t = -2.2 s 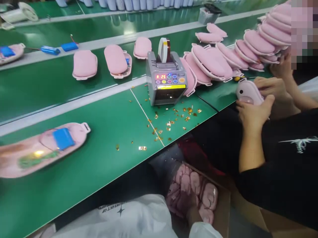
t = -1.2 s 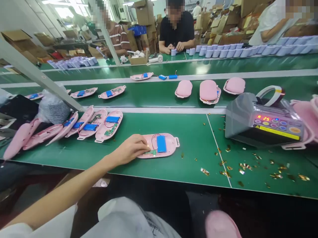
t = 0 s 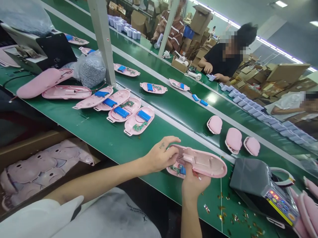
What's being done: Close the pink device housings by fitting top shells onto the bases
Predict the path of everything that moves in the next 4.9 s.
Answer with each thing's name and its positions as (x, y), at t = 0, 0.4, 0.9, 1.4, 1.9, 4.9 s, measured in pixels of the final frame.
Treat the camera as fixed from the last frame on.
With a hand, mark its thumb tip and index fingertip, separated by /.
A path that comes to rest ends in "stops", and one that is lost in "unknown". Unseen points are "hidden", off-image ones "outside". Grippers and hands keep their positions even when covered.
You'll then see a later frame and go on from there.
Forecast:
pink top shell: (200, 162) (197, 158) (188, 150) (188, 153) (176, 146) (213, 127)
pink base with battery and circuit board: (154, 88) (154, 88) (154, 88) (154, 88) (154, 88) (174, 168)
left hand: (174, 152)/(178, 155) (177, 149)/(178, 143) (183, 149)/(175, 145) (184, 151)/(182, 146) (177, 148)/(177, 149) (179, 162)/(175, 162)
right hand: (188, 160)/(192, 160) (183, 157)/(197, 151) (270, 214)/(253, 205) (258, 198)/(253, 200) (179, 143)/(178, 146) unknown

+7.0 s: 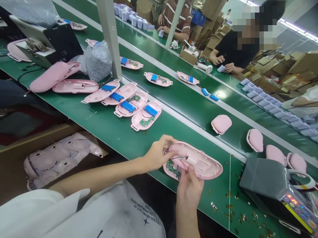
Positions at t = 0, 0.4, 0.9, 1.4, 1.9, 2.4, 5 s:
pink top shell: (196, 161) (186, 153) (188, 150) (202, 150) (195, 146) (180, 142) (227, 127)
pink base with battery and circuit board: (158, 79) (158, 79) (158, 79) (158, 79) (158, 79) (158, 79) (189, 174)
left hand: (179, 152)/(178, 145) (178, 152)/(176, 150) (178, 146)/(174, 145) (188, 142)/(183, 138) (181, 142)/(184, 138) (179, 141)/(182, 139) (175, 159)/(178, 156)
right hand: (191, 163)/(199, 154) (190, 151)/(202, 144) (205, 156)/(205, 152) outside (224, 164)/(221, 165) (182, 139)/(182, 142) unknown

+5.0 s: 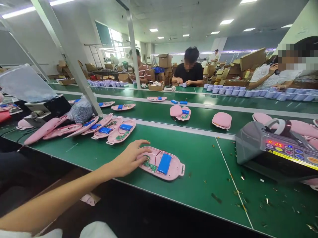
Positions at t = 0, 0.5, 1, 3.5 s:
pink base with battery and circuit board: (160, 163) (161, 161) (175, 119) (175, 119)
pink top shell: hidden hidden (181, 217) (157, 151)
left hand: (146, 156)/(152, 154) (151, 156)/(154, 160) (147, 148)/(149, 148) (148, 146)/(150, 146)

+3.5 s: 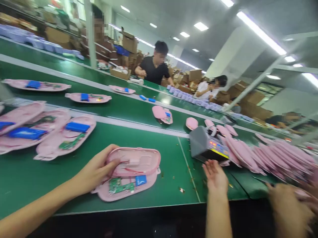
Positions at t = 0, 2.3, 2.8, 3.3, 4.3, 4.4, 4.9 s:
pink top shell: (134, 162) (149, 117) stops
pink base with battery and circuit board: (88, 98) hidden (133, 121) (131, 182) (127, 192) stops
pink top shell: hidden hidden hidden (158, 185) (151, 165) (148, 163) (133, 164)

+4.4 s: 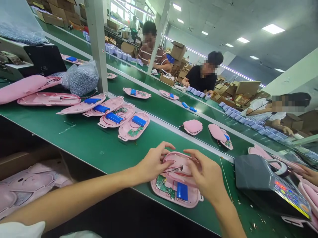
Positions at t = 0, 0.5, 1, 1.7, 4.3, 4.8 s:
pink top shell: (181, 168) (181, 166) (179, 164) (187, 167) (199, 123) (199, 123)
pink base with battery and circuit board: (137, 93) (137, 93) (137, 93) (137, 93) hidden (186, 180)
left hand: (176, 162)/(173, 152) (184, 164)/(176, 160) (171, 159)/(170, 152) (181, 161)/(179, 158) unknown
right hand: (188, 160)/(183, 156) (181, 161)/(182, 159) (295, 208)/(273, 202) (242, 189)/(235, 190) unknown

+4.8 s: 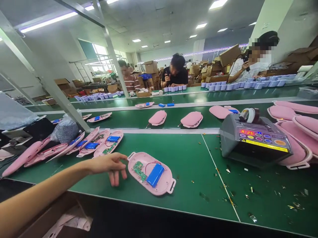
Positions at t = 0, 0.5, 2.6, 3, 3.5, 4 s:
pink base with battery and circuit board: (151, 173) (143, 174) (141, 179) stops
pink top shell: hidden (183, 235) (143, 157) (134, 160) stops
left hand: (132, 168)/(133, 165) (132, 159)/(133, 163) (134, 158)/(138, 155) (129, 158)/(135, 155) (126, 166)/(136, 154) (127, 167)/(136, 156)

